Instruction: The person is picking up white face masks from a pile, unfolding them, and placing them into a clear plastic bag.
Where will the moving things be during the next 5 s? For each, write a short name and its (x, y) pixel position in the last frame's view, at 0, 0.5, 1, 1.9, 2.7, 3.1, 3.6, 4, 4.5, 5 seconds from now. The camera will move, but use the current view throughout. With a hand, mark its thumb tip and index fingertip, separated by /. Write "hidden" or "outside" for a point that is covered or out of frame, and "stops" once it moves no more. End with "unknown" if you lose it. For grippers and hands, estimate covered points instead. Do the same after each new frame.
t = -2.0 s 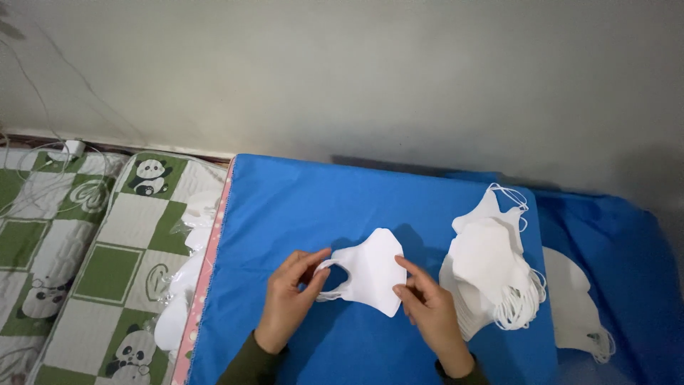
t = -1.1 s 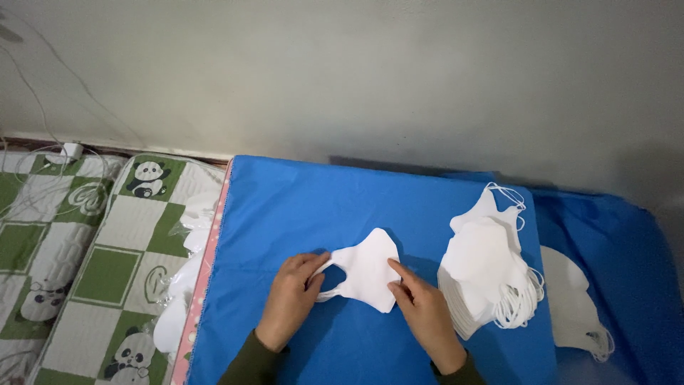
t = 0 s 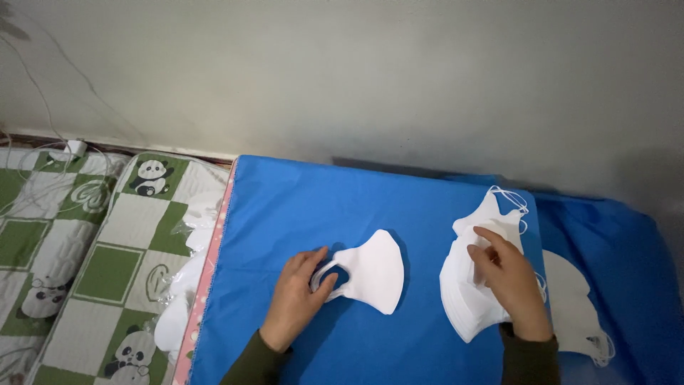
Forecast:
white face mask: (486, 259) (484, 263) (388, 280) (372, 272) (374, 272) (374, 272) (374, 272) (374, 272) (374, 272) hidden
white face mask: hidden hidden (487, 256) (487, 256) (487, 256) (487, 256) (485, 259) (484, 261) (476, 265) (385, 272)
left hand: (334, 278)/(326, 250) (334, 278)/(325, 246) (344, 316)/(340, 250) (327, 280)/(333, 259) (334, 283)/(330, 253) (335, 281)/(329, 254) (335, 280)/(328, 253) (334, 281)/(327, 252) (342, 283)/(337, 246) (335, 280)/(339, 252)
right hand: (470, 249)/(475, 229) (501, 267)/(497, 239) (425, 297)/(426, 264) (398, 288)/(396, 261) (451, 261)/(466, 238) (456, 244)/(478, 227) (472, 249)/(477, 231) (495, 257)/(492, 230) (506, 281)/(514, 252) (413, 287)/(418, 253)

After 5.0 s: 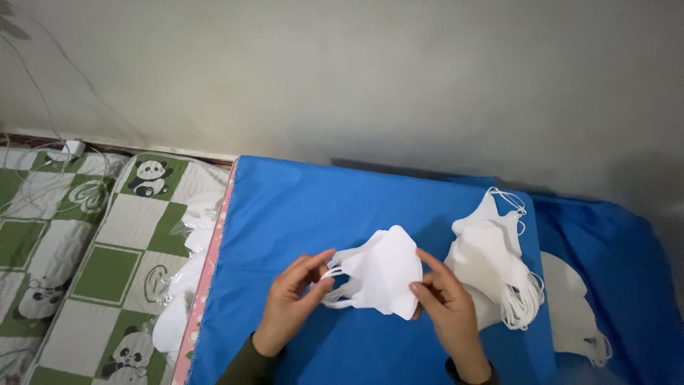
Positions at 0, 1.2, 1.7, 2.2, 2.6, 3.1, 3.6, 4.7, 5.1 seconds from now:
white face mask: (486, 259) (486, 259) (486, 259) (481, 253) (481, 259) (479, 249) (385, 267) (370, 273) (372, 274)
left hand: (334, 281)/(338, 253) (326, 278)/(332, 258) (332, 277)/(324, 252) (329, 276)/(323, 251) (329, 274)/(323, 250) (331, 278)/(327, 244) (329, 280)/(331, 248) (323, 276)/(329, 262) (333, 276)/(321, 249)
right hand: (412, 287)/(417, 254) (392, 289)/(394, 267) (441, 252)/(479, 223) (450, 251)/(475, 228) (480, 250)/(477, 232) (499, 278)/(515, 241) (414, 283)/(422, 249) (393, 289)/(393, 266) (454, 251)/(478, 227)

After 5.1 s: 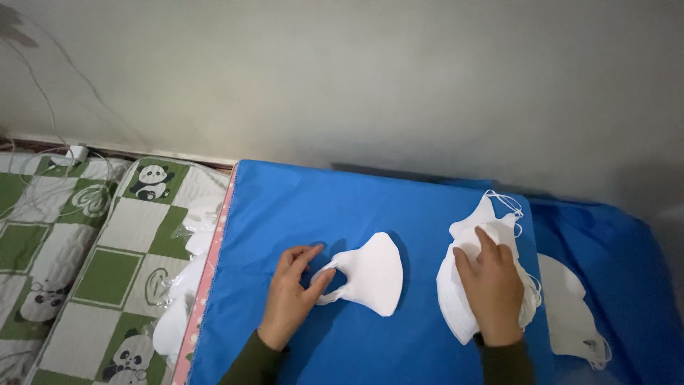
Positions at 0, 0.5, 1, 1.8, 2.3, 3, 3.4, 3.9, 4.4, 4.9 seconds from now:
white face mask: (481, 257) (481, 259) (484, 262) (484, 259) (481, 263) (387, 273) (374, 272) stops
left hand: (334, 274)/(322, 248) (335, 273)/(321, 248) (330, 272)/(320, 248) (331, 274)/(320, 247) (331, 274)/(320, 246) (338, 304)/(336, 254) (328, 276)/(332, 257) (326, 283)/(333, 262) (327, 283)/(327, 258) (333, 279)/(325, 253)
right hand: (454, 250)/(478, 227) (455, 249)/(471, 227) (470, 249)/(470, 234) (451, 279)/(463, 237) (496, 267)/(486, 244) (415, 306)/(416, 269) (397, 296)/(399, 268) (392, 298)/(393, 270) (401, 296)/(411, 266) (445, 256)/(473, 228)

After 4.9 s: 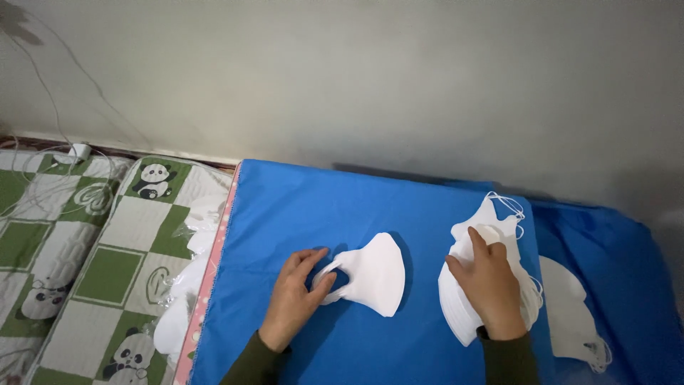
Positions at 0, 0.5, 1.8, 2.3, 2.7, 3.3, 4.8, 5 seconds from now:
white face mask: (483, 257) (480, 265) (374, 271) (371, 274) (372, 274) (374, 273) hidden hidden
white face mask: hidden hidden (468, 255) (468, 255) (468, 255) (469, 253) (382, 273) (379, 272)
right hand: (446, 256)/(473, 228) (489, 260)/(488, 228) (398, 286)/(400, 259) (393, 289)/(396, 264) (397, 290)/(401, 266) (429, 248)/(451, 220) (411, 288)/(415, 260) (404, 286)/(409, 261)

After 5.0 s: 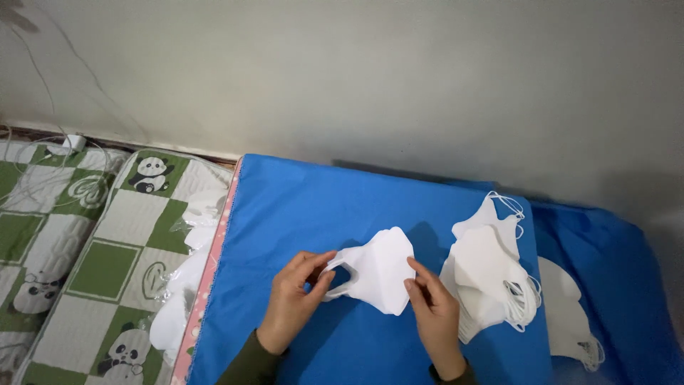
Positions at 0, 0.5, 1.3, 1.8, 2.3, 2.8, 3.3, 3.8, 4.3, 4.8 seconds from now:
white face mask: (485, 263) (485, 263) (485, 263) (485, 263) (485, 258) (479, 261) (399, 281) (383, 271) (378, 272) (371, 272)
left hand: (333, 276)/(336, 253) (328, 281)/(336, 258) (334, 276)/(327, 250) (335, 276)/(327, 248) (335, 275)/(328, 249) (334, 276)/(328, 248) (334, 315)/(342, 243) (334, 276)/(338, 253) stops
right hand: (404, 286)/(409, 261) (398, 288)/(398, 264) (450, 255)/(464, 233) (460, 249)/(471, 229) (459, 250)/(463, 234) (486, 260)/(483, 240) (438, 305)/(437, 282) (412, 283)/(413, 254) (404, 282)/(407, 259) (396, 282)/(396, 261)

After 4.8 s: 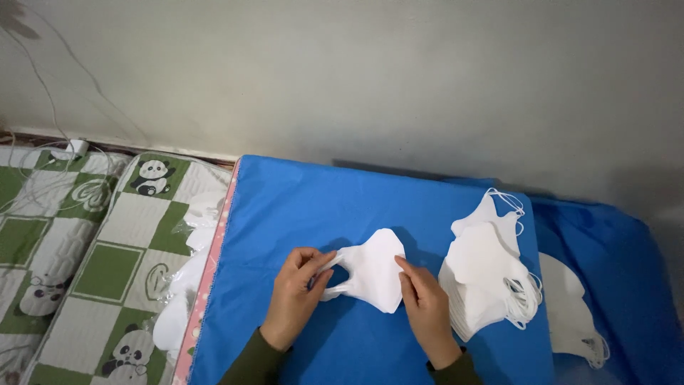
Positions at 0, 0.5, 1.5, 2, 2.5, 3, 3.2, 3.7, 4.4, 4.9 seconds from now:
white face mask: (482, 260) (482, 260) (482, 260) (484, 256) (485, 257) (484, 258) (486, 258) (483, 262) (382, 270) (375, 269)
right hand: (398, 280)/(397, 259) (397, 281)/(396, 258) (461, 248)/(467, 229) (453, 251)/(465, 230) (463, 250)/(465, 231) (467, 253)/(466, 234) (468, 253)/(469, 233) (504, 269)/(507, 233) (410, 294)/(412, 265) (399, 287)/(401, 262)

